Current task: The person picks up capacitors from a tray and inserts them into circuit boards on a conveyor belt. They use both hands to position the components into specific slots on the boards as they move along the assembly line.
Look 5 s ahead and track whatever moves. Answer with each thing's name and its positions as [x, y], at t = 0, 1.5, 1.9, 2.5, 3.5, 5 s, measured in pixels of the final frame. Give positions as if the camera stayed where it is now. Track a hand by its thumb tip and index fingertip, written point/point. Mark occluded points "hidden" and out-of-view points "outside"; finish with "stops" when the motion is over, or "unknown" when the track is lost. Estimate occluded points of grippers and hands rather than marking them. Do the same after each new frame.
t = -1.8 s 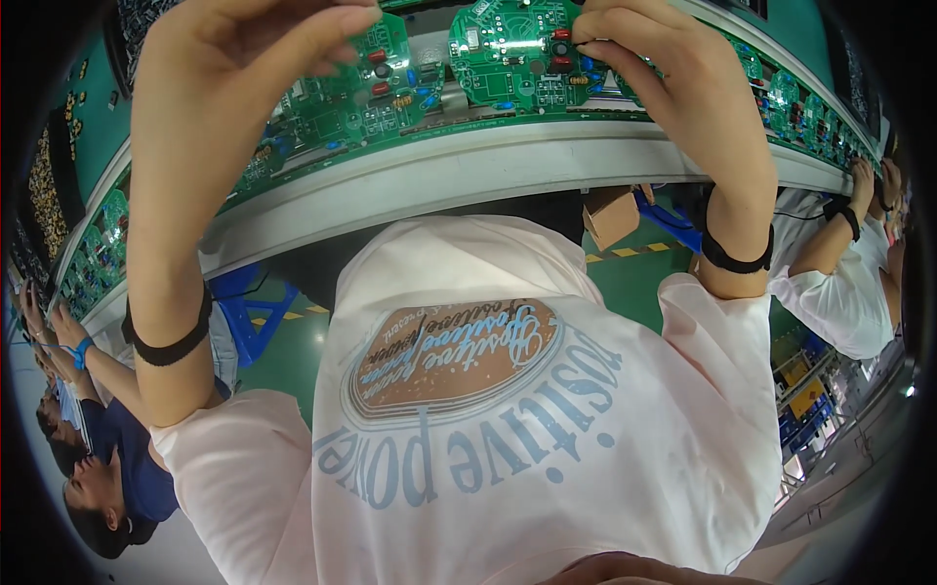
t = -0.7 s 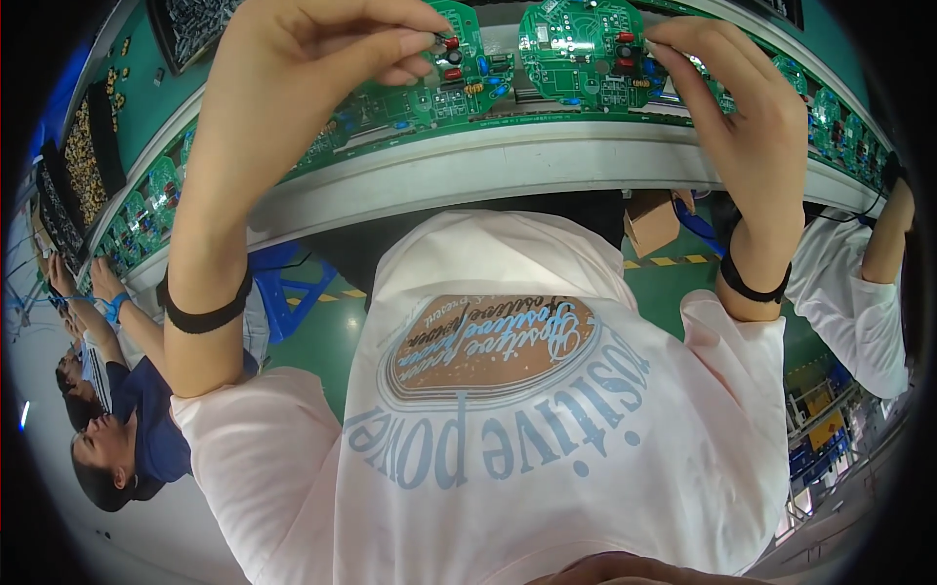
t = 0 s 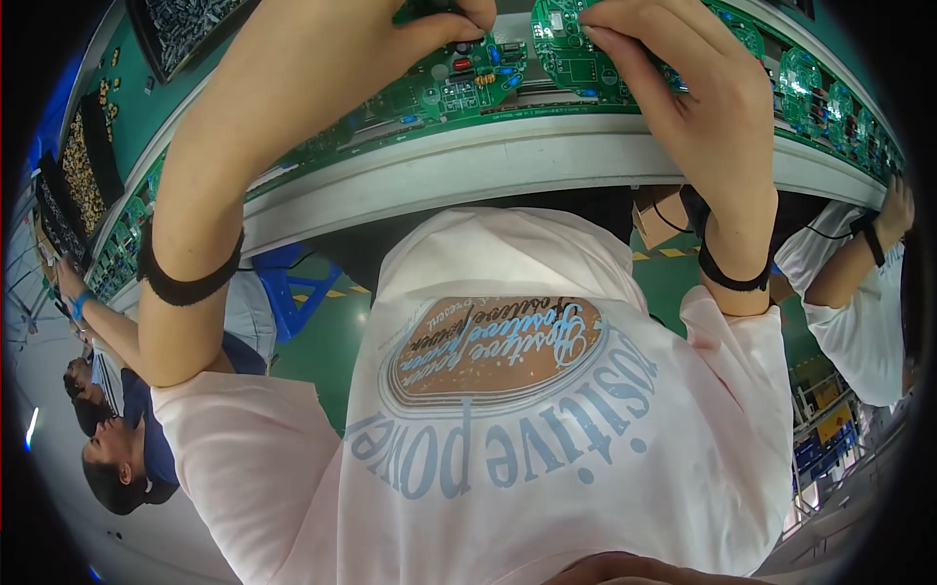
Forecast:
small black capacitor: hidden hidden hidden outside hidden [274, 59]
right hand: [604, 46]/[604, 24] [697, 20]/outside unknown

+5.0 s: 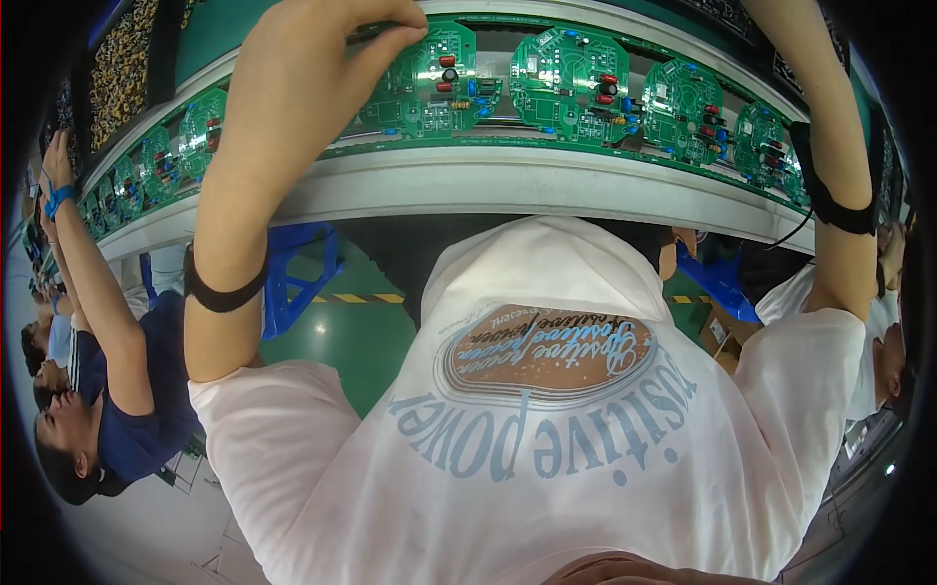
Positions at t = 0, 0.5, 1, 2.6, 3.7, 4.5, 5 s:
small black capacitor: hidden hidden hidden [604, 135] [622, 101] stops
left hand: [406, 29]/[409, 14] [390, 41]/[388, 28] [415, 37]/[416, 19] outside [418, 106]/[433, 85] [431, 136]/[436, 122] [441, 131]/[444, 122]

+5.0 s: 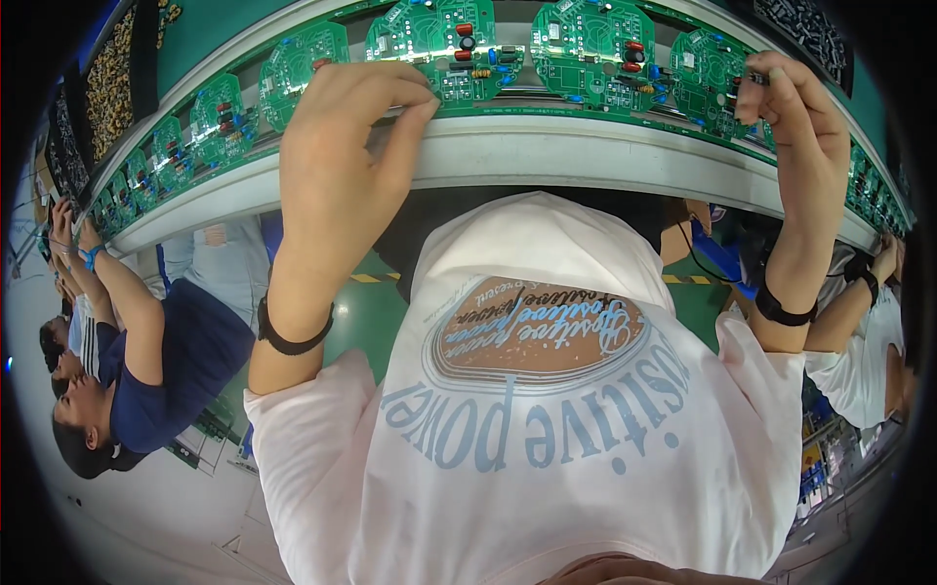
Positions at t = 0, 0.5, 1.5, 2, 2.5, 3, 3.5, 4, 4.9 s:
small black capacitor: [758, 79] [758, 67] [710, 56] [663, 58] [674, 60] [692, 72] [692, 73] [700, 73] [706, 78]
small black capacitor: hidden hidden hidden hidden hidden hidden [538, 2] outside [547, 23]
right hand: [778, 86]/[751, 60] [774, 83]/[747, 52] [749, 86]/[750, 65] [673, 61]/[679, 46] [673, 43]/[683, 25] [709, 85]/[726, 73] [713, 90]/[732, 79] [709, 77]/[714, 60] [729, 102]/[745, 91]

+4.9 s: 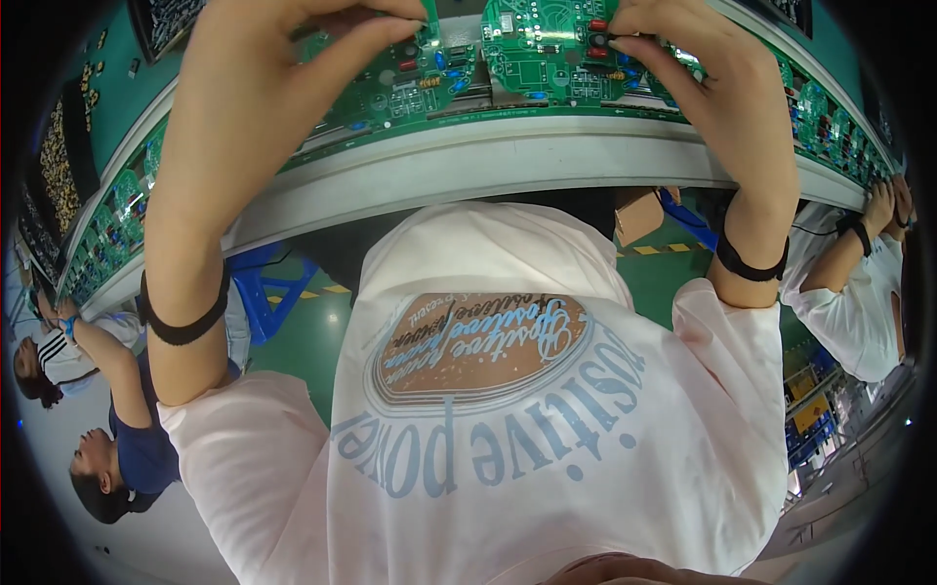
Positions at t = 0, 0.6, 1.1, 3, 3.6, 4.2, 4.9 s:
left hand: [377, 35]/[393, 14] [400, 42]/[414, 26] [416, 40]/[424, 29] [428, 42]/[445, 27] [426, 58]/[440, 45] unknown
right hand: [643, 58]/[660, 41] [623, 53]/[620, 29] [635, 54]/[634, 34] [680, 38]/[681, 28] [718, 42]/[721, 36] [730, 49]/[721, 27] unknown

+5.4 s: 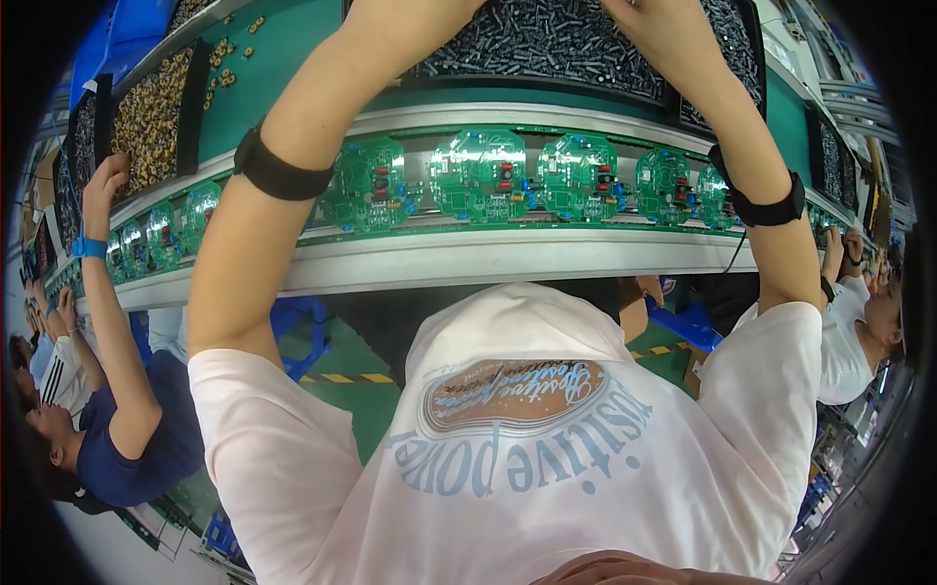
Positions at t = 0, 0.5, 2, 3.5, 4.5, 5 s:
small black capacitor: hidden [547, 97] [496, 135] hidden hidden hidden
small black capacitor: hidden hidden [377, 124] [380, 144] hidden hidden
small black capacitor: hidden hidden hidden hidden [586, 156] [556, 187]
left hand: outside [436, 12]/[445, 4] [364, 134]/[375, 131] [372, 148]/[376, 132] [392, 34]/[388, 19] unknown
right hand: outside [562, 100]/[538, 91] [504, 138]/[505, 125] [670, 66]/[647, 44] [605, 162]/[584, 141] [570, 193]/[567, 182]

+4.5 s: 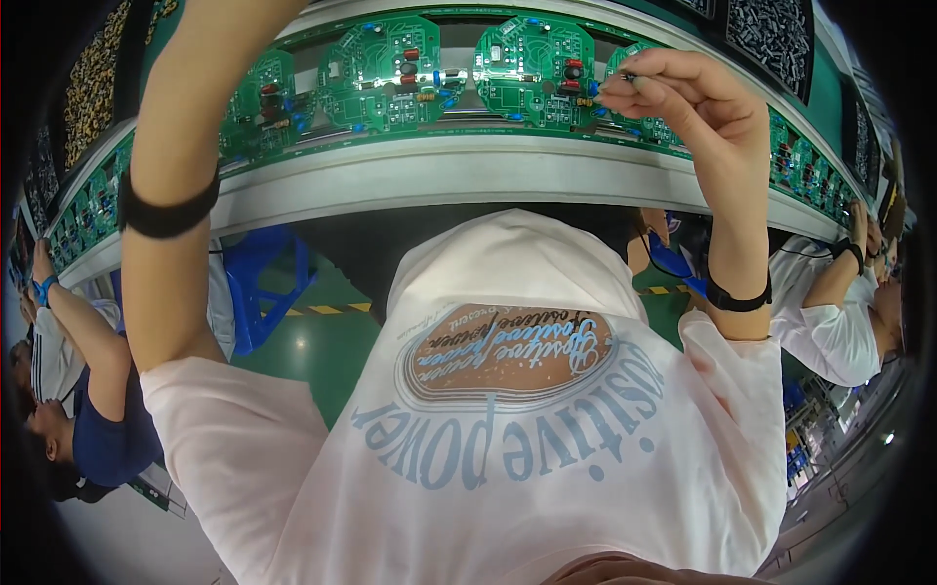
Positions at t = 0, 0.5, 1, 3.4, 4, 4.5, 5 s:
small black capacitor: [628, 78] [588, 107] [560, 123] hidden hidden hidden hidden
small black capacitor: hidden hidden hidden hidden [716, 84] [617, 77] [630, 92]
right hand: [651, 89]/[627, 60] [605, 117]/[602, 103] [579, 130]/[576, 114] unknown

